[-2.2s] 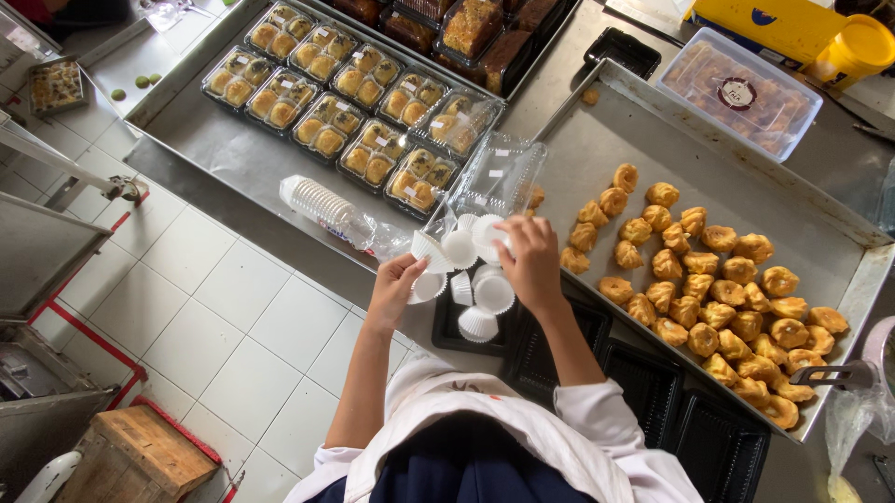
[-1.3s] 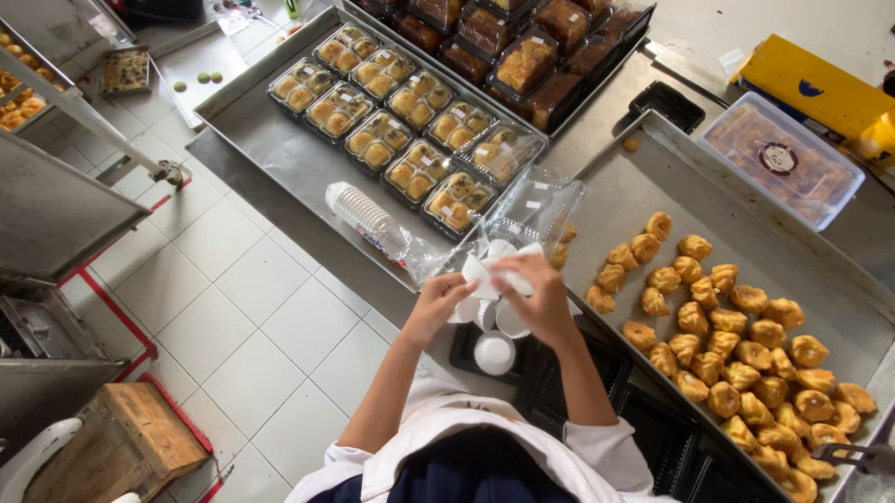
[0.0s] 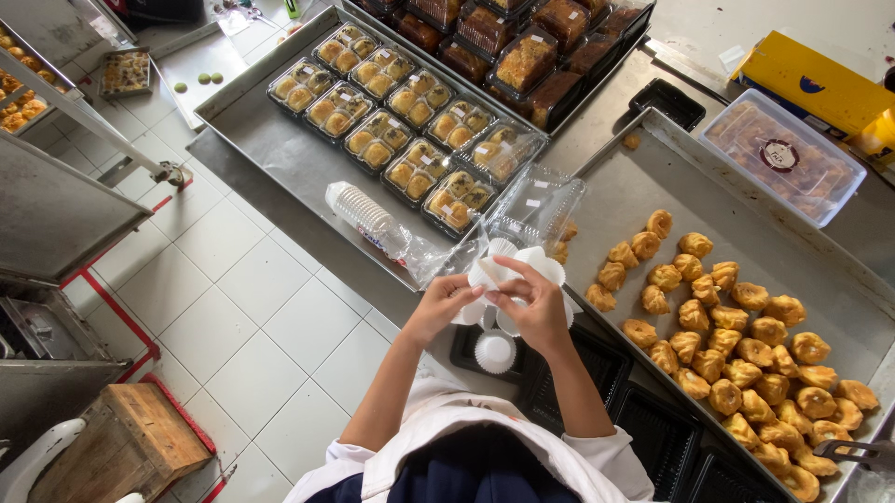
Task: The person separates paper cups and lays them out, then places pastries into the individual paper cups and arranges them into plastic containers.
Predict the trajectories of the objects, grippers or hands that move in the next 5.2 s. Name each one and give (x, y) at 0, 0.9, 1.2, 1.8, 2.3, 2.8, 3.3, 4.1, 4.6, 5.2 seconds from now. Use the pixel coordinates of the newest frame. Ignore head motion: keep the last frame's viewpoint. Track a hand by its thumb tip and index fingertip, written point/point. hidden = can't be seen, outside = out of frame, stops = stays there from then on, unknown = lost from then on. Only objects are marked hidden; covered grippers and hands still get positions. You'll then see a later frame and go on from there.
thick stack of white paper cups: (501, 275) (489, 276) (489, 277) (516, 277) (487, 274) (503, 269) (484, 307) (528, 275) (525, 271) (531, 274)
left hand: (480, 290)/(484, 297) (469, 284)/(477, 286) (476, 290)/(480, 297) (460, 280)/(467, 284) (474, 283)/(479, 286) (467, 282)/(468, 247) (471, 289)/(484, 262) (475, 285)/(469, 271) (510, 297)/(504, 269) (479, 275)/(479, 249)
right hand: (488, 295)/(494, 260) (485, 288)/(492, 259) (479, 301)/(487, 262) (504, 281)/(514, 259) (478, 296)/(487, 260) (497, 279)/(507, 253) (491, 315)/(486, 273) (531, 276)/(539, 256) (516, 283)/(532, 257) (541, 276)/(546, 260)

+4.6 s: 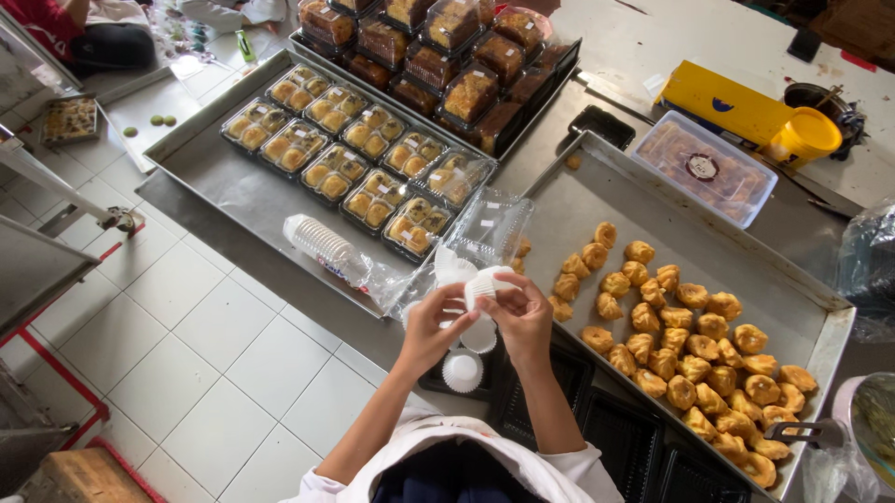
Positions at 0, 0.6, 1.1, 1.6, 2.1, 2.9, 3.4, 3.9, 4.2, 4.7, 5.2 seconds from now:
left hand: (476, 314)/(469, 288) (445, 296)/(444, 270) (435, 296)/(450, 284) (450, 306)/(439, 282) (464, 304)/(460, 285) (480, 307)/(475, 273) (469, 304)/(456, 265) (462, 299)/(457, 276) (476, 315)/(462, 282) (457, 306)/(460, 286) (445, 306)/(439, 274)
right hand: (481, 300)/(495, 274) (504, 292)/(508, 276) (500, 292)/(509, 274) (501, 293)/(508, 278) (506, 294)/(520, 276) (500, 300)/(518, 274) (503, 296)/(518, 269) (504, 297)/(511, 280) (488, 308)/(473, 309) (498, 312)/(495, 295) (504, 298)/(505, 290)

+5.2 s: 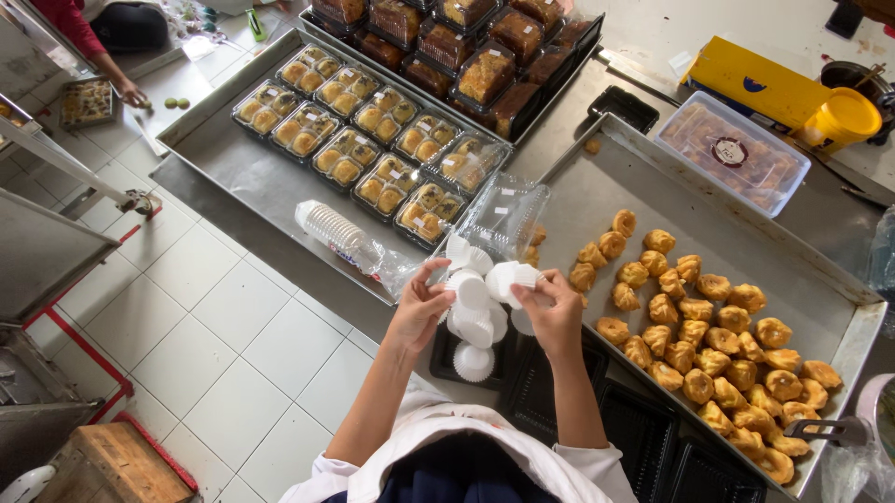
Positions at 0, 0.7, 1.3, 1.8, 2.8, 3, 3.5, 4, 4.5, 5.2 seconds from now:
thick stack of white paper cups: (512, 284) (507, 286) (507, 280) (519, 267) stops
small stack of white paper cups: hidden hidden hidden (556, 279) (559, 356) (555, 359) (579, 387) (593, 387) (622, 365) (612, 342)
white fluted paper cup: hidden hidden hidden hidden hidden hidden hidden (548, 365) (537, 335) (542, 361)
left hand: (453, 295)/(448, 263) (465, 305)/(466, 291) (476, 302)/(475, 285) (500, 291)/(497, 275) (538, 352)/(536, 322) (541, 353)/(534, 323) (560, 385)/(568, 382) (580, 390)/(558, 387) (541, 343)/(542, 347) (492, 261)/(481, 247)
right hand: (514, 288)/(516, 279) (510, 305)/(509, 302) (498, 291)/(504, 292) (548, 285)/(562, 260) (579, 361)/(568, 334) (572, 366)/(562, 340) (594, 389)/(591, 364) (602, 408)/(593, 366) (630, 376)/(625, 344) (617, 355)/(627, 325)

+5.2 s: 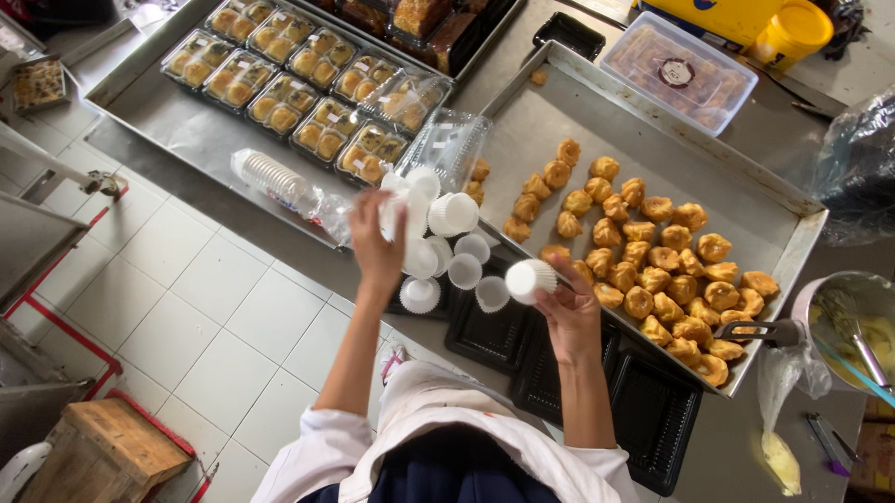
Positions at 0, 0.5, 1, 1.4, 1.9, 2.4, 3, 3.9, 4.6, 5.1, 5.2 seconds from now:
small stack of white paper cups: (530, 279) (508, 282) (476, 272) (470, 268) (450, 260) stops
nested white paper cups: (400, 217) (476, 276) (432, 286) (397, 272) (389, 274) (403, 282) (446, 283) (426, 268) (460, 267) (432, 242) (435, 231)
left hand: (403, 210)/(390, 196) (465, 278)/(474, 256) (414, 266)/(444, 264) (407, 268)/(410, 256) (395, 269)/(401, 258) (407, 275)/(421, 270) (392, 281)/(389, 284) (404, 280)/(402, 275) (404, 282)/(391, 271) (395, 285)/(381, 274) (396, 287)/(381, 274)
right hand: (538, 292)/(552, 261) (510, 290)/(519, 255) (450, 279)/(471, 248) (462, 267)/(477, 246) (468, 322)/(481, 310) (405, 312)/(409, 279) (450, 293)/(467, 259) (443, 270)/(452, 251) (469, 262)/(485, 244) (431, 235)/(449, 222) (432, 223)/(448, 213)

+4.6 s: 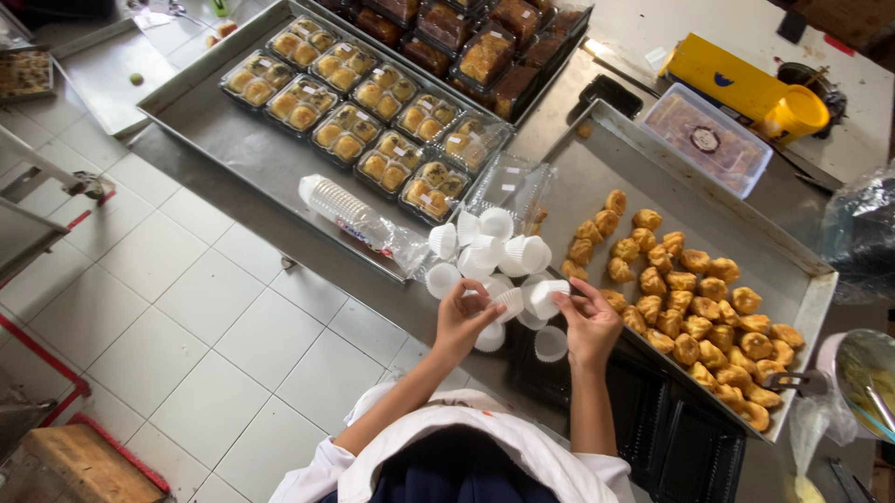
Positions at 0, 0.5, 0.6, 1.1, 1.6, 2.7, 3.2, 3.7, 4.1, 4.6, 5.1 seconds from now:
nested white paper cups: (548, 298) (528, 272) (533, 262) (494, 300) (523, 317) (486, 318) (511, 323) (548, 321) (556, 334) (571, 314) (704, 82)
left hand: (502, 308)/(488, 297) (498, 310)/(482, 299) (497, 312)/(480, 299) (491, 312)/(476, 291) (473, 297)/(458, 276) (486, 325)/(474, 294) (475, 316)/(474, 288) (498, 322)/(490, 297) (504, 326)/(500, 306) (489, 309)/(484, 290) (467, 299)/(462, 279)
right hand: (558, 294)/(572, 279) (529, 265)/(542, 255) (531, 254)/(543, 247) (506, 310)/(512, 281) (525, 321)/(531, 304) (505, 323)/(504, 293) (536, 327)/(531, 310) (550, 329)/(540, 317) (555, 339)/(559, 337) (568, 313)/(567, 316) (712, 83)/(813, 24)

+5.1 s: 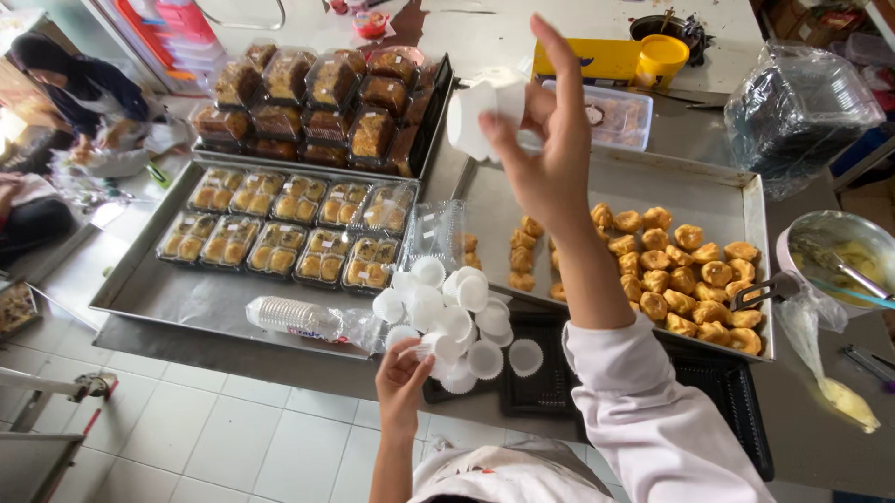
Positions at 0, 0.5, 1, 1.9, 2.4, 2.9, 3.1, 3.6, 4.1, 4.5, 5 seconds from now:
golden choux pastry: (741, 251) (741, 251) (741, 251) (741, 251) (741, 251) (741, 251) (748, 242) (769, 215) (747, 307) (729, 327) (741, 339)
nested white paper cups: (482, 120) (521, 338) (550, 347) (633, 336) (637, 332) (653, 319) (656, 311) (663, 298) (699, 326) (715, 323) (729, 333)
left hand: (432, 359)/(420, 341) (474, 374)/(478, 351) (501, 384)/(490, 351) (631, 343)/(616, 321) (623, 333)/(615, 317) (640, 319)/(640, 308) (643, 312)/(643, 301) (648, 295)/(647, 283) (689, 311)/(700, 308) (689, 324)/(701, 320) (708, 332)/(711, 334)
right hand: (488, 119)/(536, 44) (509, 345)/(516, 317) (547, 366)/(544, 353) (709, 333)/(716, 305) (687, 227)/(701, 211) (733, 242)/(723, 224) (753, 253)/(718, 241) (752, 235)/(758, 206) (732, 324)/(741, 304) (739, 338)/(738, 318) (738, 349)/(736, 330)

